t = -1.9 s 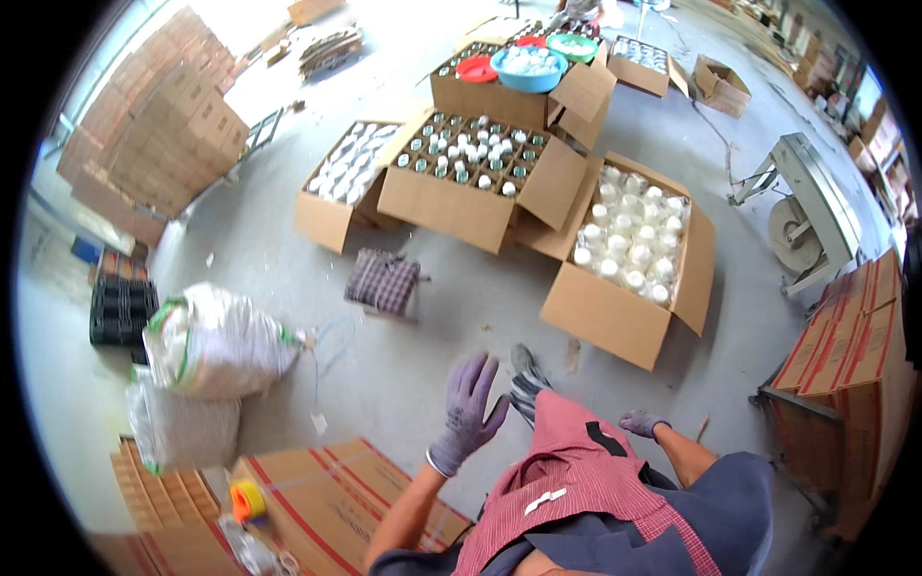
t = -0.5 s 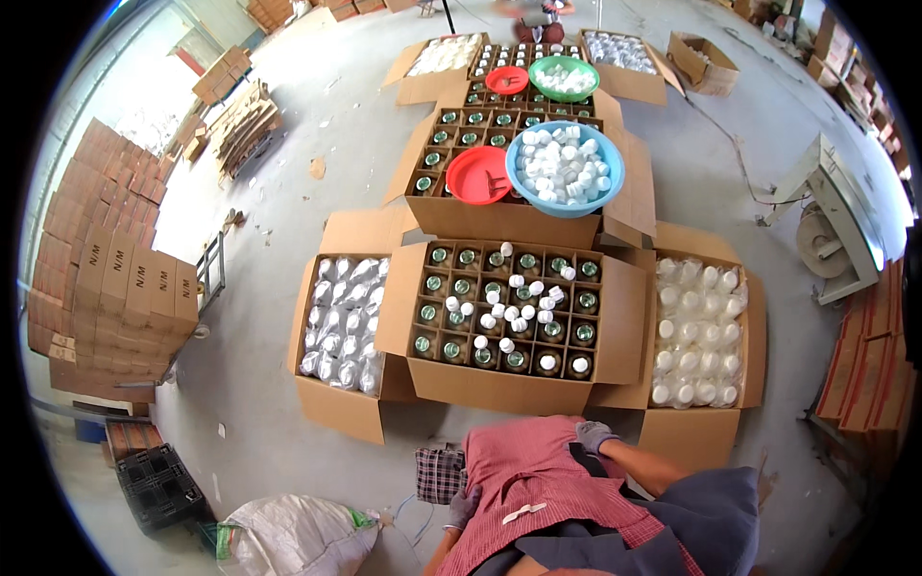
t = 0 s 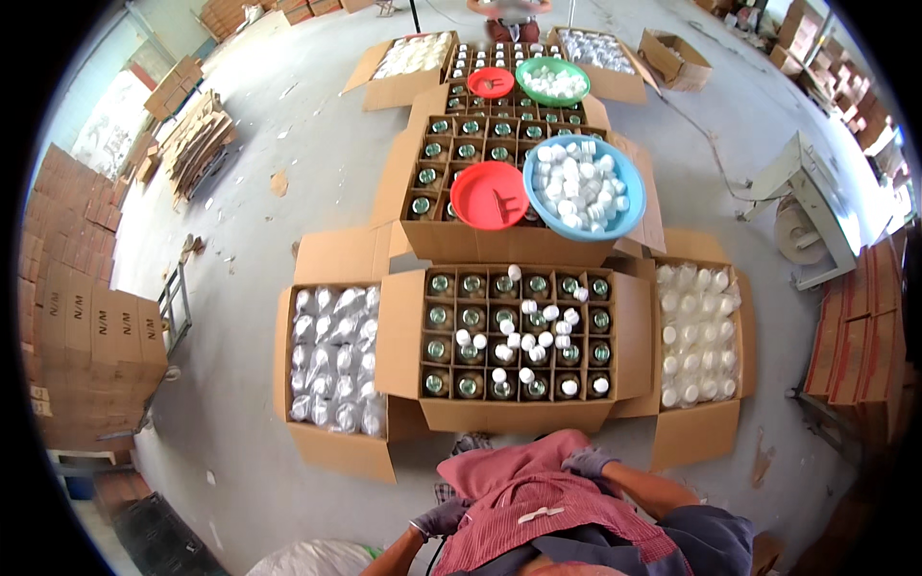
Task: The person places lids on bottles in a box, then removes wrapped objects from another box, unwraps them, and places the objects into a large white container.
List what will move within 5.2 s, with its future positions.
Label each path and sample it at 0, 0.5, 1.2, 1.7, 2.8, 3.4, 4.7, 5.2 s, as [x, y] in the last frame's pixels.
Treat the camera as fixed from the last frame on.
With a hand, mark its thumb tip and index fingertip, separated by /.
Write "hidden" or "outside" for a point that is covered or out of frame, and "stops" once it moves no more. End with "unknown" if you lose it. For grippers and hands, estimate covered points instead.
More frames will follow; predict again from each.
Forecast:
white bottle cap: hidden [505, 353] [505, 353] [505, 353] [505, 353] [505, 353] [502, 343] [468, 383]
white bottle cap: hidden [539, 354] [539, 354] [539, 354] [539, 354] [539, 354] [541, 346] [603, 339]
left hand: [475, 521]/[487, 511] [459, 495]/[469, 487] [462, 463]/[467, 447] [463, 416]/[465, 402] [477, 431]/[481, 422] [500, 375]/[498, 359] [513, 346]/[504, 333] [464, 384]/[465, 369]
right hand: [572, 473]/[566, 467] [539, 490]/[539, 489] [581, 487]/[583, 488] [471, 405]/[473, 403] [472, 429]/[471, 423] [527, 373]/[534, 358] [534, 341]/[533, 335] [602, 335]/[607, 331]

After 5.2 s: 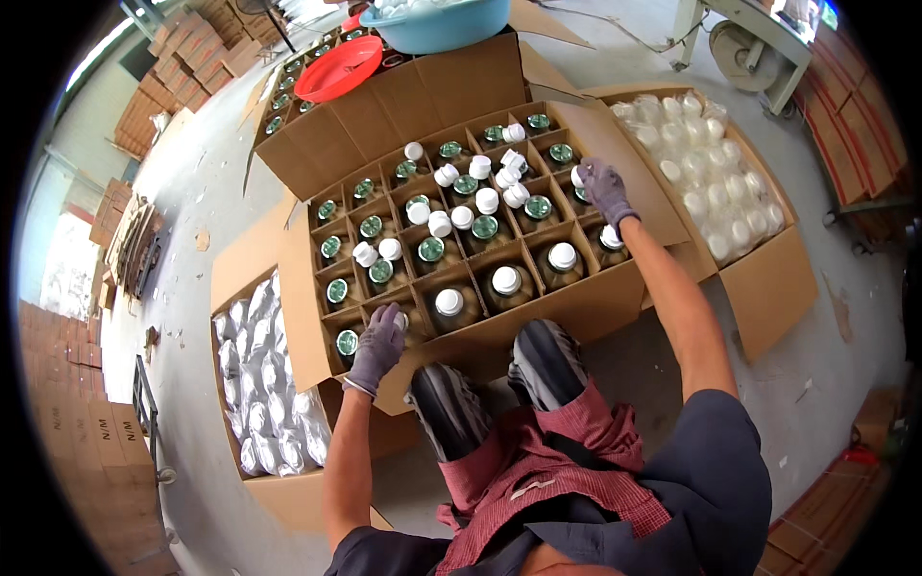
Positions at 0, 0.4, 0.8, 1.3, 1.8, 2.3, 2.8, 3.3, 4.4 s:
white bottle cap: [439, 223] [439, 223] [440, 218] [341, 306] [357, 343] [346, 346] [346, 346] [346, 346] hidden
white bottle cap: [516, 194] [516, 194] [516, 194] [519, 190] [538, 203] [535, 205] [531, 207] [535, 198] [535, 198]
white bottle cap: [390, 249] [390, 249] [390, 249] [390, 249] [390, 249] [390, 249] [390, 249] [388, 243] [330, 282]
left hand: [400, 331]/[394, 307] [410, 323]/[390, 307] [446, 232]/[433, 208] [354, 302]/[333, 308] [371, 344]/[344, 322] [361, 269]/[346, 252] [400, 265]/[381, 253] [401, 245]/[379, 245] [420, 216]/[411, 192]
right hand: [576, 173]/[582, 170] [575, 196]/[585, 169] [579, 205]/[587, 172] [517, 196]/[518, 172] [531, 216]/[539, 187] [529, 212]/[540, 186] [528, 213]/[529, 188] [486, 214]/[482, 192] [462, 219]/[454, 196]

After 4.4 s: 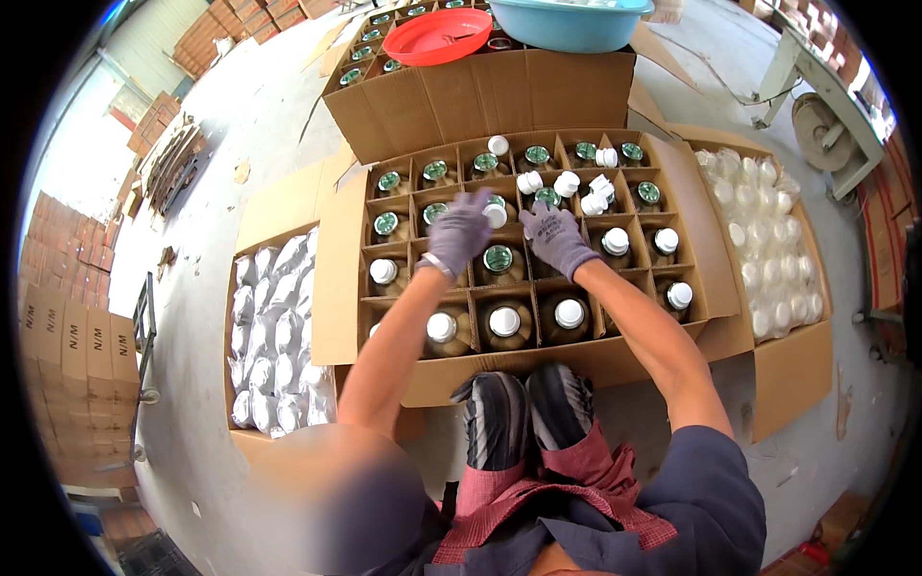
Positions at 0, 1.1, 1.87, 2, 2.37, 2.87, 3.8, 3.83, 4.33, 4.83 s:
white bottle cap: [545, 230] [554, 252] stops
white bottle cap: [532, 225] [492, 263] stops
white bottle cap: [494, 215] [427, 210] stops
white bottle cap: [594, 203] [585, 204] [649, 194] [641, 196] [642, 193] stops
white bottle cap: [529, 183] [529, 183] [529, 183] [526, 183] [488, 202] stops
white bottle cap: [566, 184] [566, 184] [566, 184] [566, 184] [566, 184] [566, 184] [544, 195] stops
white bottle cap: [606, 157] [606, 157] [606, 157] [606, 157] [606, 157] [606, 157] [592, 142] [587, 143] [579, 157] [581, 153]
white bottle cap: [498, 145] [498, 145] [498, 145] [498, 145] [498, 145] [498, 145] [498, 145] [498, 145] [484, 150] [464, 159]
left hand: [487, 224]/[483, 197] [450, 227]/[438, 209] [514, 196]/[508, 165] [522, 199]/[527, 165] [494, 209]/[494, 183] [501, 217]/[477, 206] [559, 216]/[555, 193] [559, 217]/[555, 193] [500, 158]/[491, 152] [495, 168]/[480, 154]
right hand: [529, 238]/[527, 212] [579, 215]/[583, 194] [635, 200]/[649, 179] [630, 209]/[643, 182] [617, 193]/[615, 171] [579, 219]/[587, 180] [589, 152]/[588, 127] [586, 151]/[586, 128] [569, 168]/[578, 139] [550, 116]/[549, 89]

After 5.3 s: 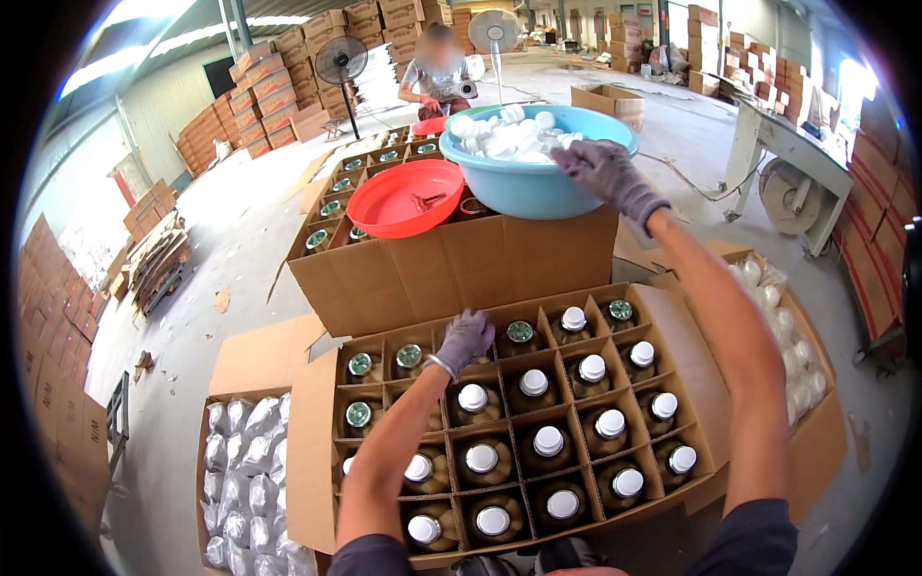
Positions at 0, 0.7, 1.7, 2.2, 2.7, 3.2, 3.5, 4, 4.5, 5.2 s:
white bottle cap: hidden hidden [501, 313] [368, 347] [363, 362] stops
handful of white bottle caps: hidden hidden [529, 305] [595, 312] [414, 351] [628, 292] [620, 311] stops
white bottle cap: hidden hidden [514, 344] [514, 344] [514, 344] [514, 344] [514, 344] [517, 316] [527, 324] [522, 333]
left hand: [489, 329]/[484, 318] [530, 166]/[523, 139] [511, 323]/[493, 294] [373, 345]/[357, 328] [378, 357]/[357, 342] [432, 352]/[416, 335] [458, 341]/[444, 329] [533, 318]/[508, 303] [552, 335]/[548, 320] [340, 504]/[314, 491]
right hand: [550, 159]/[569, 161] [556, 165]/[535, 134] [515, 316]/[513, 277] [600, 297]/[592, 292] [412, 345]/[417, 345] [624, 283]/[625, 274] [612, 320]/[620, 286] [625, 280]/[635, 257] [580, 161]/[576, 158] [452, 201]/[467, 155]

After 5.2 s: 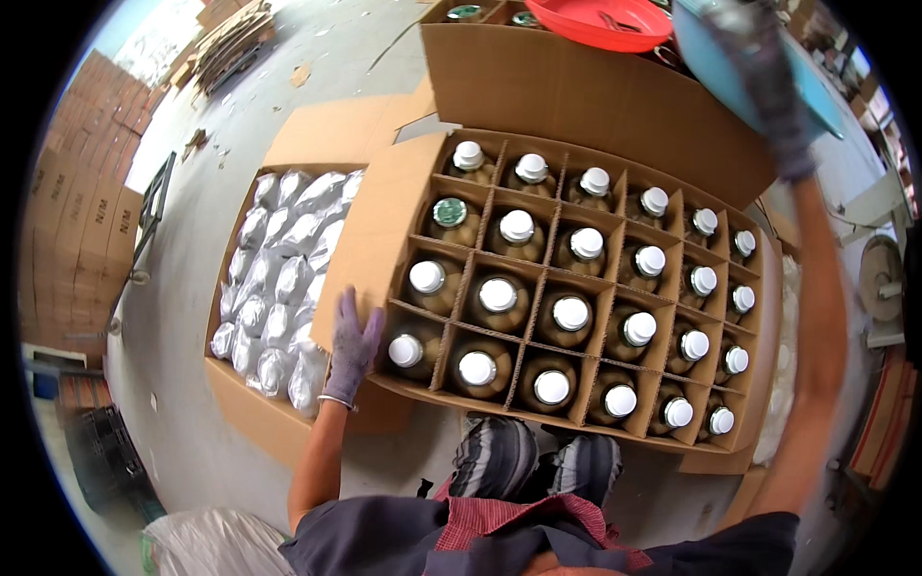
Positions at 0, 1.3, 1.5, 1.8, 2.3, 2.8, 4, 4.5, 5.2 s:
red plastic basin: [599, 19] [599, 19] [599, 19] [599, 19] [595, 11] [620, 292] [613, 320] stops
cardboard box of wrapped white bottles: [285, 281] [288, 291] [289, 287] [300, 315] [308, 312] [304, 317] [311, 313] stops
cardboard box of wrapped translucent bottles: [778, 389] [778, 389] [778, 389] [778, 389] [778, 389] [778, 389] [790, 369] [794, 363] [780, 415]
left hand: [366, 321]/[340, 300] [341, 366]/[330, 356] [348, 359]/[338, 360] [373, 398]/[370, 391] [386, 411]/[375, 394] [374, 392]/[363, 371] [711, 432]/[711, 422] [703, 428]/[700, 423] [711, 459]/[723, 447]
right hand: [660, 35]/[688, 5] [641, 349]/[658, 316] [498, 405]/[500, 366] [359, 382]/[364, 367] [543, 49]/[564, 16] [618, 362]/[632, 346] [715, 391]/[723, 383] [727, 370]/[738, 372] [677, 462]/[686, 455]

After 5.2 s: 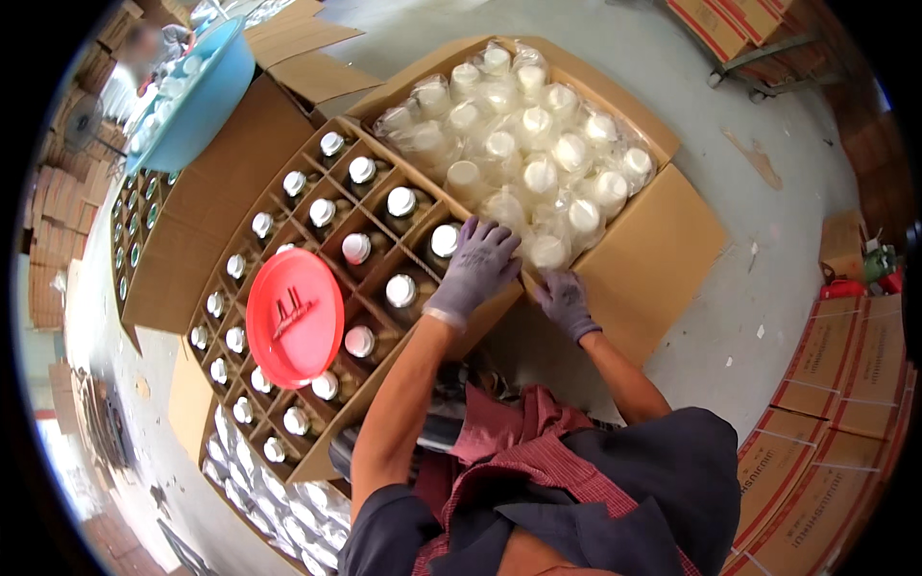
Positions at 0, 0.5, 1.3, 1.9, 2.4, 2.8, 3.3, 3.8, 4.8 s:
cardboard box of wrapped white bottles: [267, 497] [288, 526] [295, 507] stops
cardboard box of wrapped translucent bottles: [519, 158] [517, 226] stops
divided cardboard box of glass bottles: [339, 295] [316, 316] stops
bunch of clear plastic bags: hidden [350, 540] [350, 540] [353, 527] outside [334, 543] [330, 521] [322, 538] [397, 362]
left hand: [510, 264]/[511, 243] [373, 530]/[365, 524] [377, 519]/[347, 532] [329, 498]/[329, 503] [309, 529]/[308, 524] [314, 512]/[315, 504] [305, 488]/[301, 487] [315, 508]/[313, 494] [367, 522]/[350, 526]
right hand: [537, 281]/[539, 268] [554, 272]/[560, 250] [476, 322]/[465, 301] [395, 405]/[373, 395] [354, 480]/[317, 468] [345, 470]/[335, 469] [338, 454]/[329, 454] [345, 461]/[319, 460] [479, 331]/[471, 319]

